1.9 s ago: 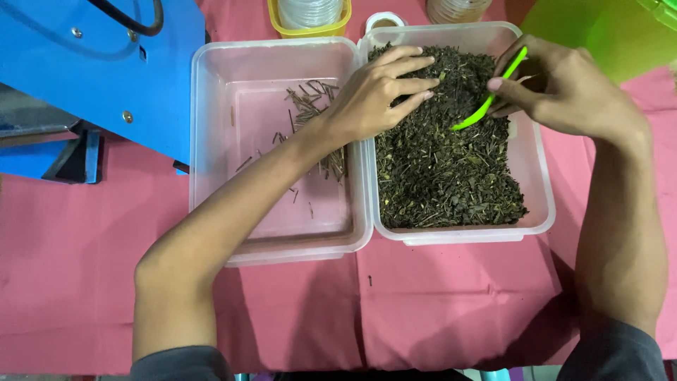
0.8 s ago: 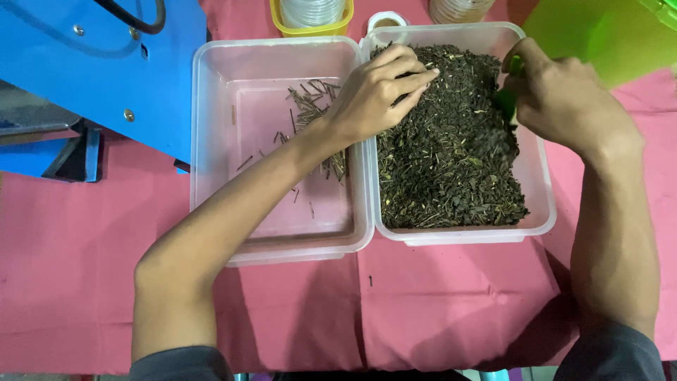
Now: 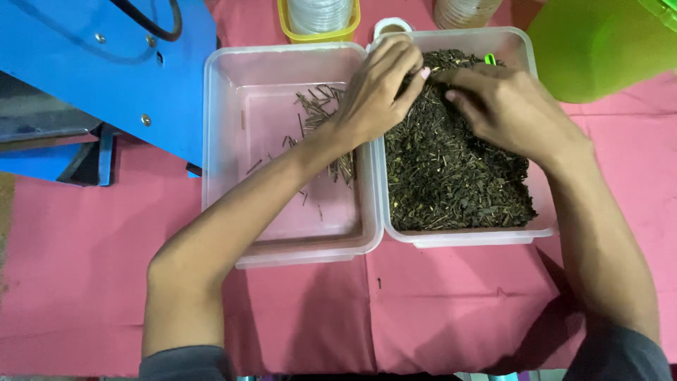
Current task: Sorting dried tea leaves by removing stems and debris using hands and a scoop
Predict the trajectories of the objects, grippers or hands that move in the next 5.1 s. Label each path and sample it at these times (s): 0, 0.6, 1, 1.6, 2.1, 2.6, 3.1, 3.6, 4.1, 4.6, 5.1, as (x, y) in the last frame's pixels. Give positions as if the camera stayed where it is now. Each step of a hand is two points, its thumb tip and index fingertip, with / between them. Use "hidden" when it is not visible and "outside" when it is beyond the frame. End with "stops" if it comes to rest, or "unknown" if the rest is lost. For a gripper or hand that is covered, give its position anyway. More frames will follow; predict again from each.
left hand: (426, 73)/(418, 71) (431, 78)/(427, 71) (412, 62)/(411, 60) (418, 64)/(416, 67) (436, 87)/(438, 80) (438, 88)/(444, 65) (428, 70)/(429, 62) (428, 74)/(428, 66) (436, 84)/(438, 83) (444, 92)/(449, 74) (432, 90)/(434, 87)
right hand: (451, 97)/(436, 75) (442, 79)/(437, 72) (430, 82)/(427, 65) (434, 83)/(435, 74) (447, 82)/(449, 76) (445, 90)/(448, 85) (444, 95)/(432, 64) (459, 77)/(450, 68) (444, 91)/(444, 84) (448, 90)/(449, 91) (441, 96)/(438, 86)

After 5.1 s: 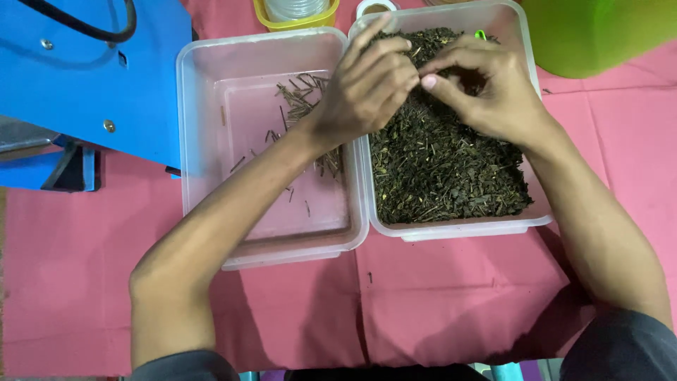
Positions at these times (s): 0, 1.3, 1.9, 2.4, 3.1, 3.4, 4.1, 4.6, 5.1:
left hand: (412, 77)/(415, 73) (415, 68)/(418, 61) (413, 76)/(416, 69) (411, 68)/(416, 54) (411, 70)/(417, 58) (413, 72)/(419, 57) (415, 73)/(423, 58) stops
right hand: (422, 82)/(419, 71) (435, 67)/(438, 57) (433, 70)/(437, 60) (439, 62)/(444, 55) (430, 85)/(431, 70) (428, 75)/(433, 64) (427, 77)/(429, 74) (423, 83)/(428, 77) (423, 80)/(431, 72)

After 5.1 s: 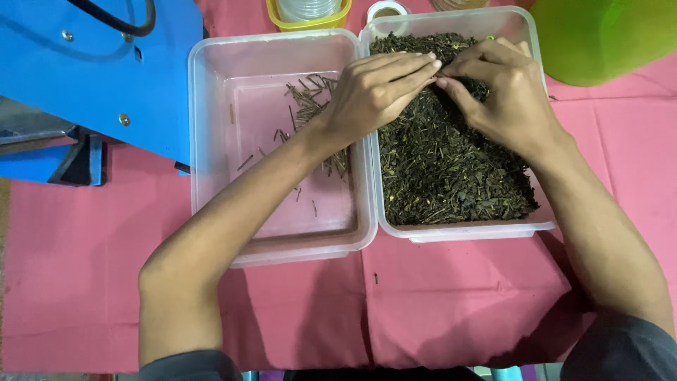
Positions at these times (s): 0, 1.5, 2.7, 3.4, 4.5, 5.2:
left hand: (428, 79)/(439, 65) (401, 105)/(418, 77) (377, 64)/(397, 55) (416, 79)/(425, 73) (436, 79)/(438, 76) (420, 79)/(414, 87)
right hand: (437, 83)/(445, 75) (459, 82)/(456, 51) (459, 65)/(465, 62) (471, 75)/(455, 54) (471, 68)/(456, 49) (471, 79)/(475, 75)

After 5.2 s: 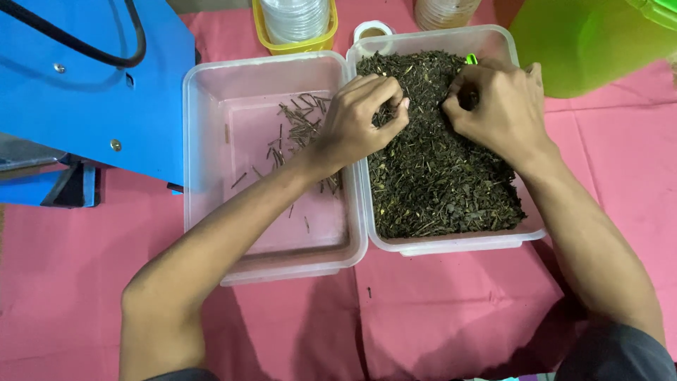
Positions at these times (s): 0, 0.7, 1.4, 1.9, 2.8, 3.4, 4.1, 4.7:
left hand: (403, 99)/(398, 108) (409, 102)/(416, 94) (410, 100)/(416, 97) (418, 108)/(424, 97) (417, 105)/(422, 96) (420, 107)/(425, 95) (418, 93)/(421, 84) (418, 88)/(420, 77)
right hand: (454, 97)/(457, 93) (434, 97)/(441, 94) (429, 113)/(426, 103) (427, 103)/(430, 100) (423, 105)/(424, 102) (423, 104)/(422, 101) (436, 88)/(426, 78) (426, 97)/(434, 87)

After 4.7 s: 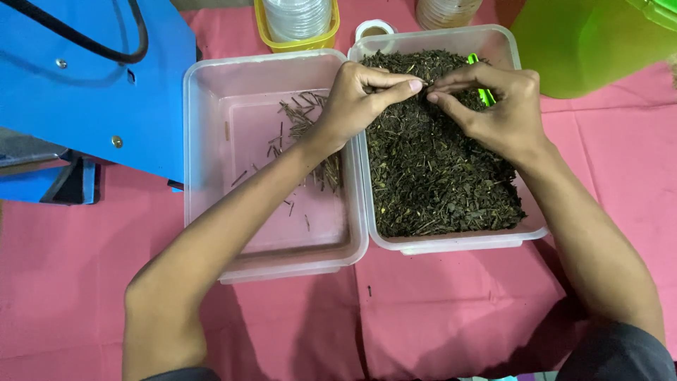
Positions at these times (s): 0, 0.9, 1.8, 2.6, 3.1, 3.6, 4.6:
left hand: (420, 87)/(422, 76) (423, 95)/(425, 82) (421, 91)/(423, 78) (413, 92)/(417, 76) (420, 100)/(422, 83) (422, 101)/(426, 86) (422, 102)/(428, 91)

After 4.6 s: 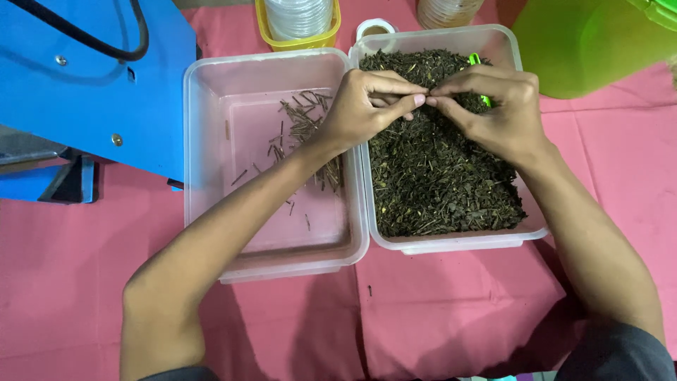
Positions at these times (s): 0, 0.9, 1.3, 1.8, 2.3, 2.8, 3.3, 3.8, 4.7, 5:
green plastic scoop: (484, 98) (484, 98) (484, 98) (484, 98) (495, 108) (492, 84) (500, 37) (484, 42) (444, 55) (454, 81)
left hand: (424, 102)/(430, 91) (423, 103)/(429, 93) (424, 103)/(425, 88) (311, 113)/(325, 96) (401, 109)/(408, 99) (372, 98)/(388, 92) (395, 99)/(415, 97) (401, 86)/(410, 93) (398, 74)/(398, 48) (383, 78)/(401, 60)
right hand: (426, 98)/(435, 96) (427, 99)/(427, 94) (421, 97)/(425, 94) (332, 140)/(332, 133) (473, 74)/(476, 55) (483, 77)/(482, 47) (500, 32)/(516, 38) (475, 57)/(493, 59) (449, 70)/(439, 60) (467, 93)/(449, 89)

